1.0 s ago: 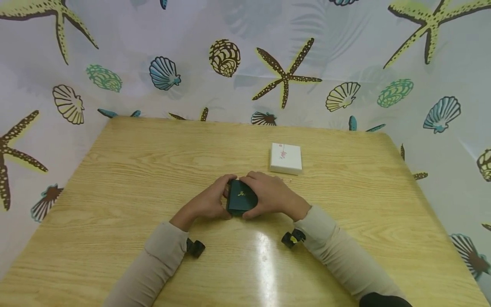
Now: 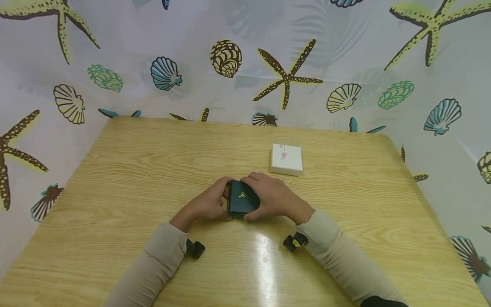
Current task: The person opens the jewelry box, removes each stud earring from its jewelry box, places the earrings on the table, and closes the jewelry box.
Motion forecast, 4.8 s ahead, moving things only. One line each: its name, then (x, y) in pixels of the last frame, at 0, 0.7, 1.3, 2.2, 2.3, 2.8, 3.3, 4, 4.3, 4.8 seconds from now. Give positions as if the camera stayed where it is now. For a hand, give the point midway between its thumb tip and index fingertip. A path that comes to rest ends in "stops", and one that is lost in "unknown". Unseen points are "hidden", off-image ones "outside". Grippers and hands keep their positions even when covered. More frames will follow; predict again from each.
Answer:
dark green jewelry box lid: (244, 197) (245, 197) (246, 198) (247, 197) (247, 197) (246, 197) (247, 193) (252, 163) (253, 158) (252, 157)
right hand: (244, 197) (244, 198) (246, 199) (245, 197) (245, 197) (245, 197) (245, 193) (249, 164) (250, 159) (249, 157)

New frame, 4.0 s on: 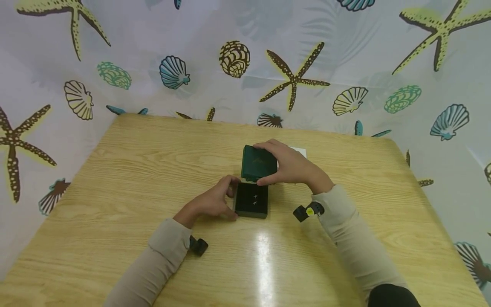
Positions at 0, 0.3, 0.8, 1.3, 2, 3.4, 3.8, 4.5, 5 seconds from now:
right hand: (256, 164) (256, 159) (255, 157) (254, 157) (252, 157) (258, 174) (255, 185) (255, 193) (256, 196)

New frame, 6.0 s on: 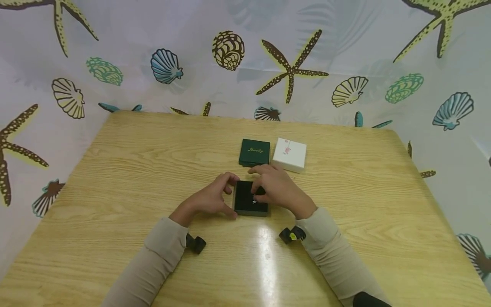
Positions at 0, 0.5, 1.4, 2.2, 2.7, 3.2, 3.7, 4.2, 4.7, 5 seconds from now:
small silver stud earring: (254, 195) (255, 195) (255, 194) (255, 192) (264, 183) (269, 183) (273, 183) stops
right hand: (254, 195) (255, 194) (256, 193) (257, 190) (265, 182) unknown

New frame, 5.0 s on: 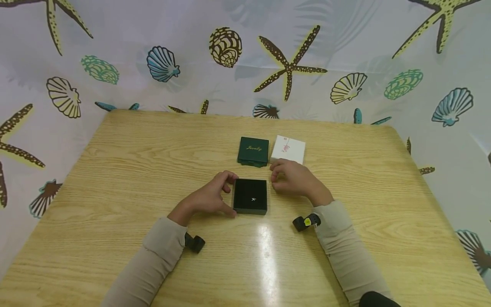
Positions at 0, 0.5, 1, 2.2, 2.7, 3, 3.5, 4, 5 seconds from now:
right hand: (274, 182) (268, 182) (270, 180) (258, 191) (255, 197) stops

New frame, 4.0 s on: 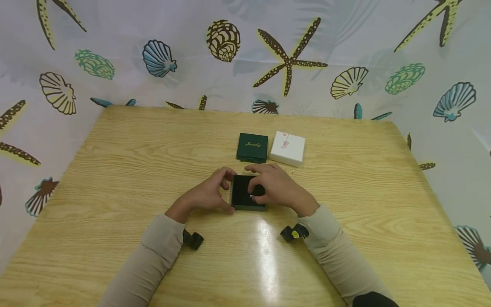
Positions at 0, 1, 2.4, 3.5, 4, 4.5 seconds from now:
small silver stud earring: (251, 195) (251, 196) (251, 194) (251, 191) (266, 180) (274, 182)
right hand: (252, 194) (254, 194) (254, 193) (254, 190) (270, 181) (276, 181)

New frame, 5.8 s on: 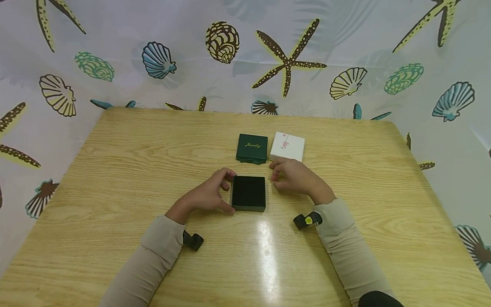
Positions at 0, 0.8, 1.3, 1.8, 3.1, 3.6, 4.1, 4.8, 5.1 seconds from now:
dark green jewelry box lid: (252, 148) (252, 148) (252, 148) (252, 148) (249, 152) (247, 149) (249, 154) (248, 179) (249, 183)
right hand: (275, 181) (274, 180) (273, 179) (266, 164) (244, 150) (242, 148) (244, 154) (243, 177) (245, 181)

